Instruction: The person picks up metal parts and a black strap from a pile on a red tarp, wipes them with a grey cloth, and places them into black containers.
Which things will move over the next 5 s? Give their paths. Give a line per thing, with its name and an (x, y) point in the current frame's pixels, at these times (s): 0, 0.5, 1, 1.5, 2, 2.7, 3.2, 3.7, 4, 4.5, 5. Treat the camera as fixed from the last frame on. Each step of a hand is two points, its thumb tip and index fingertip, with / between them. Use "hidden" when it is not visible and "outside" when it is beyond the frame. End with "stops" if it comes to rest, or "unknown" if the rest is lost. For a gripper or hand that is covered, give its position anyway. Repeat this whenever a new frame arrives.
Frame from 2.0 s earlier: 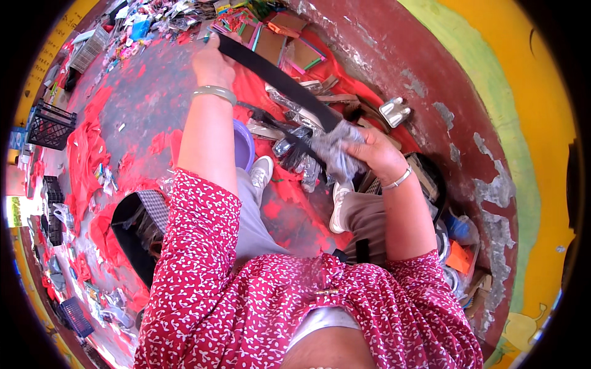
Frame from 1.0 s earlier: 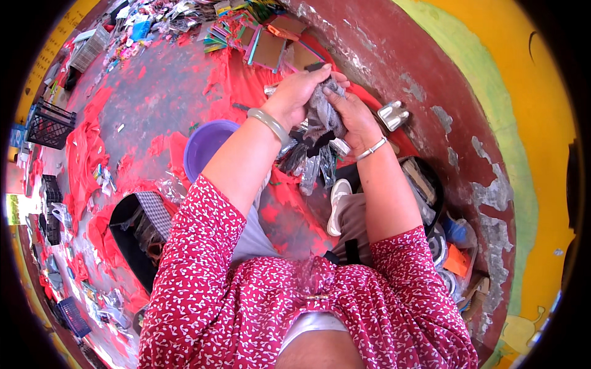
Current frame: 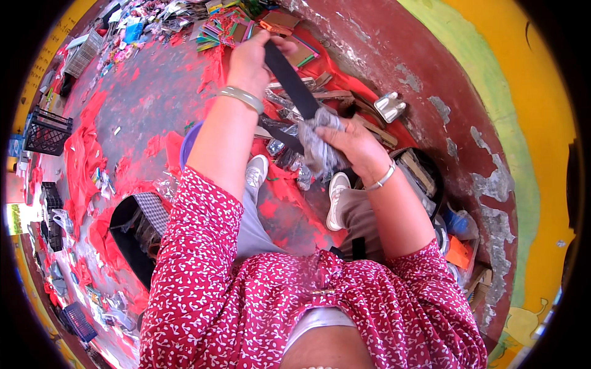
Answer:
black fabric strap: (293, 83) (281, 105) (335, 146) (320, 136) (292, 68) (274, 110) (315, 159) (321, 140) (307, 146) (271, 88) (267, 91)
grey cloth: (321, 143) (348, 185) (345, 103) (323, 96) (302, 109) (312, 181) (331, 120) (322, 105) (318, 100) (298, 147) (314, 153)
left hand: (262, 33)/(275, 40) (210, 41)/(224, 40) (280, 57)/(302, 81) (324, 55)/(336, 67) (282, 37)/(295, 44) (231, 48)/(241, 49) (256, 52)/(285, 67) (326, 69)/(340, 83) (307, 49)/(321, 59) (242, 42)/(254, 42) (221, 38)/(235, 33)
right hand: (317, 132)/(307, 133) (347, 175)/(335, 171) (356, 86)/(341, 83) (327, 75)/(318, 73) (301, 96)/(290, 98) (307, 179)/(299, 185) (341, 98)/(327, 98) (328, 83)/(315, 84) (315, 89)/(302, 87) (300, 134)/(289, 137) (315, 152)/(303, 139)

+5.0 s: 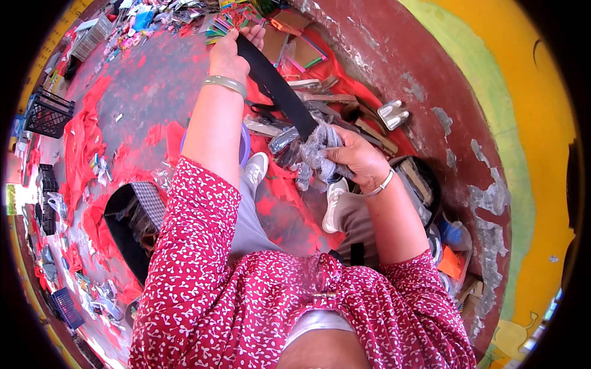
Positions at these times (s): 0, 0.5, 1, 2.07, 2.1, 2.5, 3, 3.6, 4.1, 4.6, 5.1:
black fabric strap: (278, 88) (284, 81) (317, 123) (305, 102) (305, 103) (329, 83) (352, 109) (334, 145) (325, 148) (317, 152) (323, 81)
grey cloth: (320, 152) (347, 124) (359, 111) (402, 96) (402, 96) (385, 95) (368, 93) (348, 109) (339, 116) (337, 115) (327, 127)
left hand: (235, 31)/(250, 28) (282, 45)/(288, 68) (338, 105)/(352, 84) (321, 76)/(327, 55) (322, 77)/(328, 55) (329, 79)/(335, 49) (358, 112)/(365, 100) (345, 77)/(356, 84) (348, 62)/(357, 71) (346, 66)/(356, 85) (320, 36)/(335, 57)
right hand: (322, 152)/(310, 138) (353, 102)/(340, 116) (361, 90)/(347, 97) (432, 90)/(412, 70) (431, 89)/(411, 71) (412, 83)/(384, 68) (378, 83)/(380, 76) (358, 88)/(345, 89) (342, 100)/(331, 90) (336, 96)/(328, 88) (324, 116)/(315, 112)

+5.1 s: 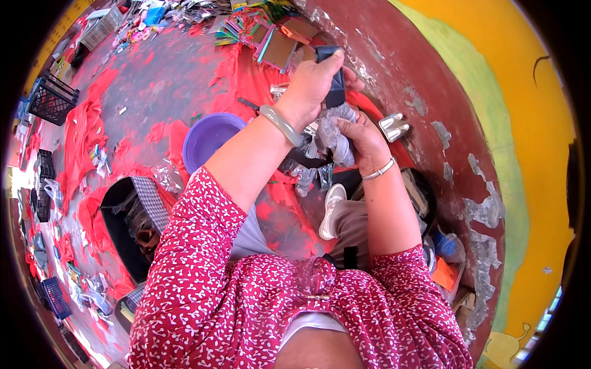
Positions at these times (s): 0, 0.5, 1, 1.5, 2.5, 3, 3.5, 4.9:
black fabric strap: (334, 90) (291, 101) (317, 134) (321, 151) (316, 96) (318, 138) (305, 104) (299, 87)
grey cloth: (335, 134) (326, 176) (347, 107) (342, 121) (336, 163) (379, 242) (392, 151) (317, 159)
left hand: (335, 48)/(346, 68) (244, 28)/(264, 34) (297, 70)/(313, 82) (348, 84)/(357, 98) (293, 45)/(302, 50) (254, 44)/(263, 46) (252, 19)/(262, 21) (277, 41)/(287, 39)
right hand: (333, 123)/(324, 119) (322, 167)/(316, 166) (357, 90)/(347, 88) (344, 103)/(337, 96) (332, 155)/(323, 154) (373, 244)/(370, 236) (400, 137)/(382, 135) (308, 151)/(302, 148)

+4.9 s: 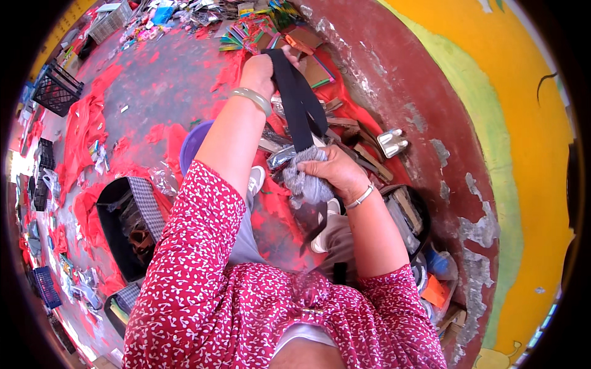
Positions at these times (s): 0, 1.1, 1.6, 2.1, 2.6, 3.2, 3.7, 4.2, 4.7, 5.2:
black fabric strap: (295, 101) (257, 126) (252, 104) (190, 76) (258, 77) (342, 150) (336, 109) (348, 117) (336, 117) (325, 147)
grey cloth: (307, 177) (345, 220) (360, 193) (353, 187) (324, 174) stops
left hand: (277, 52)/(287, 51) (184, 54)/(195, 54) (164, 47)/(172, 45) (167, 43)/(179, 39) (267, 33)/(274, 37) (344, 168)/(344, 166) (315, 128)/(315, 127) (306, 131)/(300, 127) (325, 107)/(341, 85) (320, 85)/(331, 97)
right hand: (300, 168)/(294, 164) (337, 220)/(334, 213) (356, 188)/(348, 172) (355, 183)/(346, 172) (349, 129)/(342, 125) (404, 121)/(397, 115) (421, 127)/(425, 116) (429, 127)/(429, 124) (435, 137)/(429, 131) (399, 118)/(400, 108)

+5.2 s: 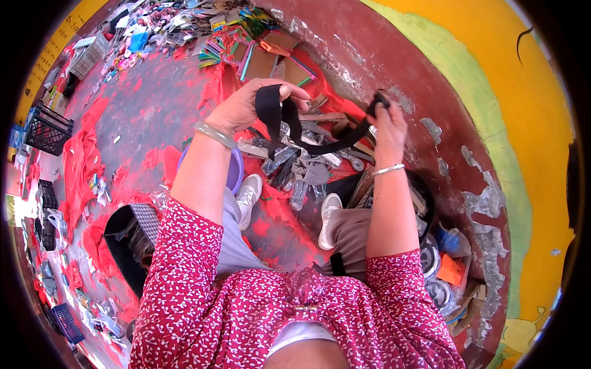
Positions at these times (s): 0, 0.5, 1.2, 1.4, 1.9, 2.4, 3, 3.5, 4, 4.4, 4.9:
black fabric strap: (309, 146) (306, 126) (318, 93) (306, 86) (295, 93) (316, 125) (313, 130) (316, 131) (336, 121) (352, 122) (330, 130)
left hand: (289, 87)/(305, 96) (282, 66)/(306, 84) (263, 32)/(309, 53) (224, 15)/(282, 30) (207, 13)/(266, 24) (306, 89)/(305, 115) (317, 120)/(321, 102) (317, 123)/(321, 111) (321, 124)/(333, 122) (322, 129)/(336, 120) (305, 104)/(320, 108)
right hand: (380, 104)/(380, 94) (315, 137)/(305, 135) (290, 142)/(305, 125) (296, 146)/(303, 130) (309, 132)/(307, 130) (355, 112)/(351, 106) (331, 117)/(327, 108) (334, 117)/(327, 109) (368, 108)/(365, 108) (389, 117)/(388, 116) (385, 111)/(382, 110)

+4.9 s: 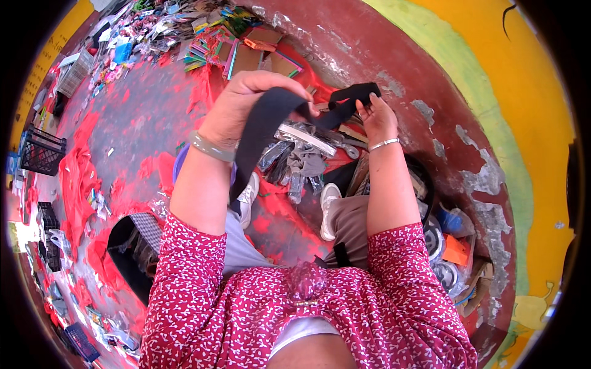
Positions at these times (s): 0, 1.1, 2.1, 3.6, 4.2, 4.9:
black fabric strap: (319, 118) (308, 126) (326, 121) (331, 112) (327, 119) (324, 122)
left hand: (289, 94)/(305, 95) (307, 96)/(310, 94) (323, 95)/(333, 92) (320, 116)/(329, 98) (321, 109)/(330, 101) (326, 120)/(333, 97)
right hand: (373, 95)/(370, 95) (313, 108)/(313, 104) (343, 91)/(328, 82) (357, 88)/(352, 80) (339, 96)/(334, 90) (337, 96)/(334, 93)

